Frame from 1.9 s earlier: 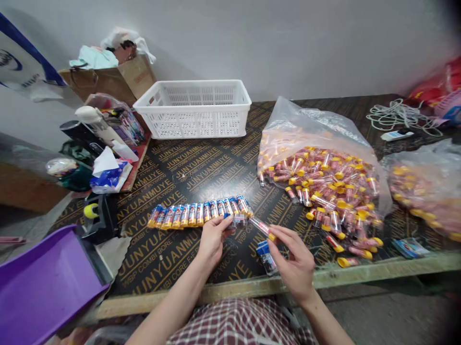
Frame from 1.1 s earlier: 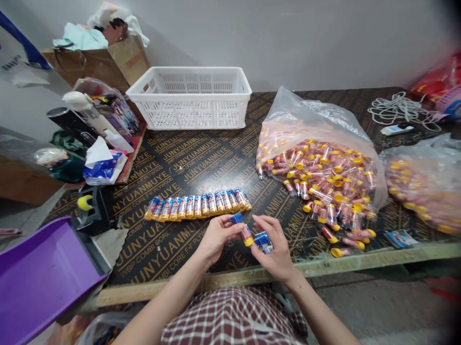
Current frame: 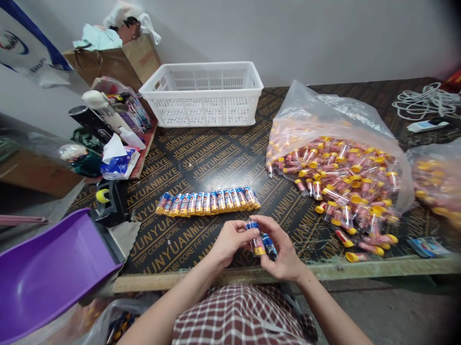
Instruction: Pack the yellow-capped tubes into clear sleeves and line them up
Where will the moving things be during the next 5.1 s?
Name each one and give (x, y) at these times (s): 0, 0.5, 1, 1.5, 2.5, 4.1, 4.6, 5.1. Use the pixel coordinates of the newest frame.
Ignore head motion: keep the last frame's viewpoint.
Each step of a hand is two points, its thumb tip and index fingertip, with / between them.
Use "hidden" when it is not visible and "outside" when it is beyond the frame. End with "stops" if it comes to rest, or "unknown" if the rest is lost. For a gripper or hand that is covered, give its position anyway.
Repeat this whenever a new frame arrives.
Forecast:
yellow-capped tube: (256, 241) (241, 193) stops
clear sleeve with blue print: (254, 234) (240, 189) (240, 193) stops
yellow-capped tube: hidden hidden hidden (318, 207) (269, 218) (256, 238) (166, 200) (162, 203)
clear sleeve with blue print: hidden hidden hidden (275, 246) (241, 207) (254, 231) (167, 196) (163, 200)
left hand: (262, 232)/(260, 233) (249, 189)/(240, 183) (266, 216)/(259, 220) (269, 242)/(267, 242) (241, 205)/(238, 208) (263, 234)/(259, 232) (172, 196)/(167, 198) (254, 232)/(253, 230)
right hand: (263, 253)/(257, 219) (278, 234)/(274, 213) (322, 214)/(315, 204) (313, 207)/(312, 203) (277, 235)/(276, 222) (261, 251)/(259, 216) (289, 233)/(293, 210) (327, 246)/(328, 241)

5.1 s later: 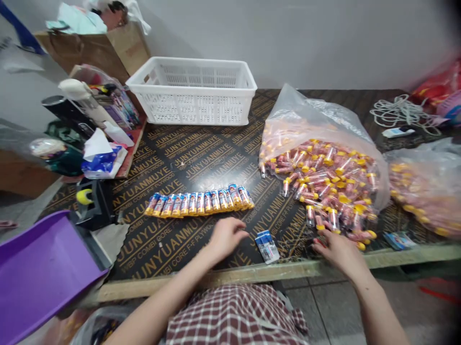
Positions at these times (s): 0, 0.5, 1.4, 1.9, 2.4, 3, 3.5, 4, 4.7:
yellow-capped tube: (319, 243) (300, 227) (263, 221) (250, 225) (259, 240) (258, 238) (229, 195) stops
clear sleeve with blue print: hidden (267, 245) (237, 213) (239, 214) (257, 231) (257, 232) (228, 190) (229, 194) (229, 194)
yellow-capped tube: hidden hidden hidden hidden hidden hidden hidden (311, 215) (284, 215)
clear sleeve with blue print: hidden hidden hidden hidden hidden hidden hidden (267, 244) (252, 225)
left hand: (250, 231)/(249, 230) (264, 236)/(263, 239) (234, 205)/(234, 208) (241, 210)/(237, 210) (262, 232)/(257, 232) (264, 234)/(257, 234) (236, 189)/(227, 182) (265, 244)/(259, 240) (254, 226)/(243, 221)
right hand: (316, 242)/(317, 238) (301, 230)/(299, 223) (273, 237)/(271, 228) (265, 240)/(256, 232) (264, 251)/(259, 217) (260, 253)/(263, 216) (290, 220)/(292, 208) (308, 219)/(313, 212) (295, 223)/(295, 215)

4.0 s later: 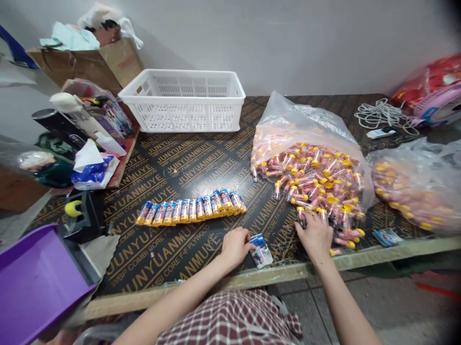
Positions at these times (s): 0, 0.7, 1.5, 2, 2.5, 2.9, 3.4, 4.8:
yellow-capped tube: (301, 217) (273, 217) (262, 222) (253, 235) (239, 232) (246, 244) (246, 244) (211, 203)
clear sleeve with blue print: (259, 248) (242, 229) (227, 219) (230, 221) (229, 220) (243, 236) (243, 236) (211, 200)
left hand: (257, 248)/(252, 244) (244, 230)/(233, 226) (226, 214)/(224, 217) (226, 213)/(225, 218) (238, 224)/(233, 216) (250, 235)/(249, 238) (251, 239)/(250, 239) (251, 245)/(249, 243)
right hand: (299, 221)/(303, 214) (283, 225)/(284, 217) (264, 226)/(259, 215) (249, 237)/(246, 222) (252, 244)/(249, 232) (254, 256)/(244, 222) (251, 257)/(246, 223) (298, 221)/(293, 211)

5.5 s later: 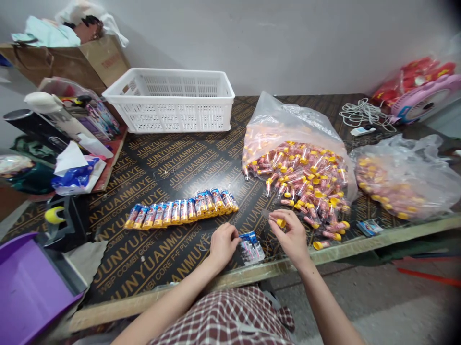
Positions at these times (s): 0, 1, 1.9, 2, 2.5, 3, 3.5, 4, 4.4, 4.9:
yellow-capped tube: (277, 221) (247, 224) (232, 229) (231, 229) (237, 243) (234, 242) (191, 205) stops
clear sleeve with blue print: (248, 245) (221, 215) (216, 217) (219, 217) (234, 236) (231, 234) (190, 200) (193, 203) stops
yellow-capped tube: hidden (282, 214) (282, 214) (282, 214) (282, 214) (282, 214) (283, 213) (284, 213) (286, 214) (263, 215)
clear sleeve with blue print: hidden hidden hidden hidden hidden hidden hidden (248, 245) (250, 247) (236, 225)
left hand: (238, 239)/(237, 240) (218, 208)/(218, 212) (223, 212)/(220, 212) (226, 215)/(223, 212) (243, 239)/(242, 236) (243, 240)/(242, 235) (201, 199)/(189, 191) (245, 240)/(241, 237) (243, 239)/(243, 240) (238, 229)/(229, 219)
right hand: (272, 220)/(270, 217) (255, 238)/(251, 224) (248, 241)/(237, 232) (248, 241)/(237, 230) (245, 255)/(237, 222) (242, 254)/(237, 220) (257, 228)/(265, 202) (281, 214)/(280, 205) (281, 214)/(280, 203) (271, 223)/(271, 215)

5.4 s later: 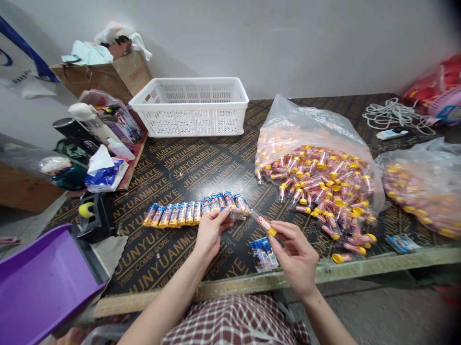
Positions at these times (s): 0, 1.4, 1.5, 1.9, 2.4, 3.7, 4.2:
yellow-capped tube: (264, 223) (254, 247) (254, 246) (246, 241) (199, 208) stops
clear sleeve with blue print: (236, 214) (251, 239) (251, 238) (243, 233) (199, 203) (199, 207) (199, 207)
clear sleeve with blue print: hidden hidden hidden hidden hidden (263, 252) (234, 223)
left hand: (232, 209)/(232, 212) (259, 244)/(258, 238) (259, 244)/(258, 238) (252, 237)/(249, 235) (206, 201)/(197, 195) (257, 246)/(251, 245) (234, 220)/(233, 222)
right hand: (272, 239)/(272, 228) (260, 260)/(258, 222) (261, 260)/(258, 222) (253, 252)/(256, 213) (269, 187)/(277, 179) (273, 220)/(277, 206) (276, 232)/(274, 223)

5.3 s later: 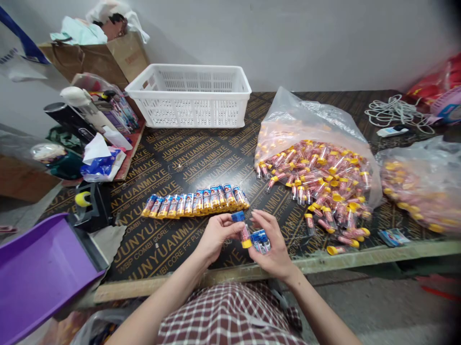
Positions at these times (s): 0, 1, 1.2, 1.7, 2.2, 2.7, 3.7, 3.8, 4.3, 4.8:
yellow-capped tube: (243, 233) (218, 217) (186, 200) (194, 198) (190, 204) stops
clear sleeve with blue print: (240, 222) (216, 211) (186, 195) (195, 195) (190, 201) stops
yellow-capped tube: hidden hidden hidden (265, 179) (273, 210) (278, 209) (255, 225) (251, 228) (246, 236) (249, 244)
clear sleeve with blue print: hidden hidden hidden hidden (260, 243) (260, 243) (233, 217) (233, 217) (244, 227) (246, 236)
left hand: (246, 224)/(244, 221) (226, 215)/(219, 211) (197, 197)/(186, 191) (208, 195)/(204, 196) (251, 239)/(248, 240) (253, 240)/(247, 240) (227, 211)/(227, 216) (227, 210)/(227, 216) (247, 228)/(247, 228) (253, 238)/(248, 240)
right hand: (254, 243)/(253, 215) (253, 205)/(259, 182) (258, 175)/(265, 168) (265, 183)/(268, 175) (271, 214)/(271, 202) (275, 212)/(269, 201) (265, 241)/(261, 227) (261, 243)/(257, 228) (254, 246)/(255, 218) (255, 257)/(251, 222)

